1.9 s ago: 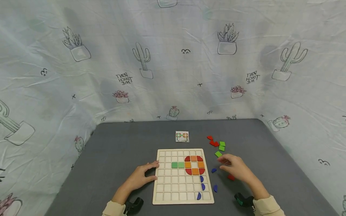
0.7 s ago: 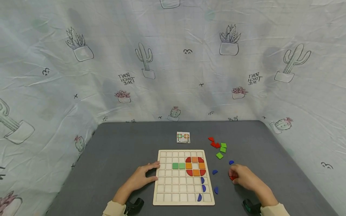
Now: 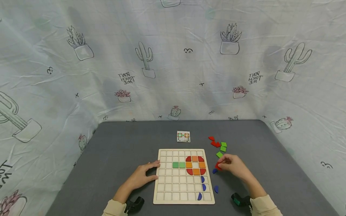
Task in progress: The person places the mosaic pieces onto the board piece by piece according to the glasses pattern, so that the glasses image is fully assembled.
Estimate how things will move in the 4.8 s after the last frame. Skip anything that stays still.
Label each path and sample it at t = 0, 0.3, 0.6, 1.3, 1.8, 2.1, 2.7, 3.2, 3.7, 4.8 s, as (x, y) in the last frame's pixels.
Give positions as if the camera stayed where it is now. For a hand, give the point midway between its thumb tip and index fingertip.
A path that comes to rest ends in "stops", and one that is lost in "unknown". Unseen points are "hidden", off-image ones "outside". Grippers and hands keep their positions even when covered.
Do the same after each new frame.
red quarter-circle tile: (218, 166) (200, 160) (184, 157) (176, 158) stops
green square tile: (220, 155) (220, 155) (220, 155) (220, 155) (220, 155) (220, 155) (220, 155) (220, 155) (219, 155) (181, 153)
right hand: (216, 166) (199, 160) (183, 157) (173, 159) (173, 159) (179, 155) (214, 151) (220, 156) (218, 157) (178, 153)

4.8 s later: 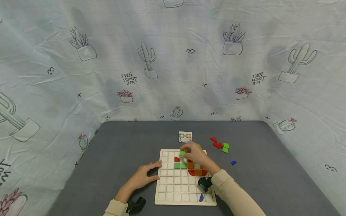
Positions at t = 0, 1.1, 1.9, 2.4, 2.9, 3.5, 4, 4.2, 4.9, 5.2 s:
green square tile: (183, 154) (171, 159) stops
red quarter-circle tile: (220, 146) (220, 146) (220, 146) (220, 146) (219, 145) (219, 145) (212, 145) (197, 150) (169, 158) (166, 159)
right hand: (180, 154) (167, 162) (199, 145) (219, 145) (218, 146) (218, 147) (211, 145) (196, 148) (167, 157) (163, 158)

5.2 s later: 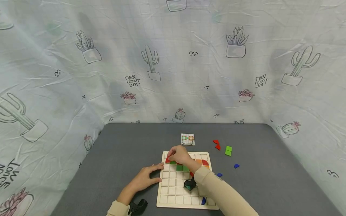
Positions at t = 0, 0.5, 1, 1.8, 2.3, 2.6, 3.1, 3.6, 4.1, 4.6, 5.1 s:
green square tile: (228, 153) (228, 153) (228, 153) (228, 153) (228, 153) (228, 153) (227, 153) (219, 153) (188, 159) (170, 163) (166, 168)
right hand: (166, 160) (165, 161) (166, 158) (219, 149) (231, 155) (229, 155) (228, 155) (219, 154) (187, 161) (168, 166) (165, 169)

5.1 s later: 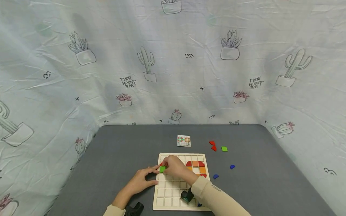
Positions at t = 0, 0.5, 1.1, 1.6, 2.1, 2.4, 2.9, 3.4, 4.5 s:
red quarter-circle tile: (212, 143) (212, 143) (212, 143) (212, 143) (212, 143) (212, 143) (212, 143) (212, 144) (168, 174)
right hand: (161, 171) (161, 171) (175, 155) (205, 147) (216, 142) (212, 142) (210, 143) (210, 143) (166, 173)

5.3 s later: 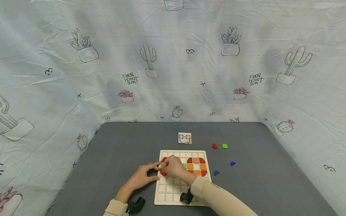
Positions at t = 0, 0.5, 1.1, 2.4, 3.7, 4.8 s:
green square tile: (225, 146) (225, 146) (225, 146) (225, 145) (196, 158) (170, 170)
right hand: (161, 172) (162, 171) (169, 161) (226, 145) (193, 160) (169, 172)

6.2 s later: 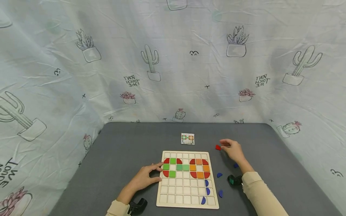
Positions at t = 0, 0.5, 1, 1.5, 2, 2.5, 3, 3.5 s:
red quarter-circle tile: (218, 148) (218, 146) (218, 148) (217, 153) (199, 164) (181, 173) (178, 173) (177, 173)
right hand: (220, 145) (215, 147) (216, 150) (216, 151) (200, 163) (181, 173) (178, 172) (178, 173)

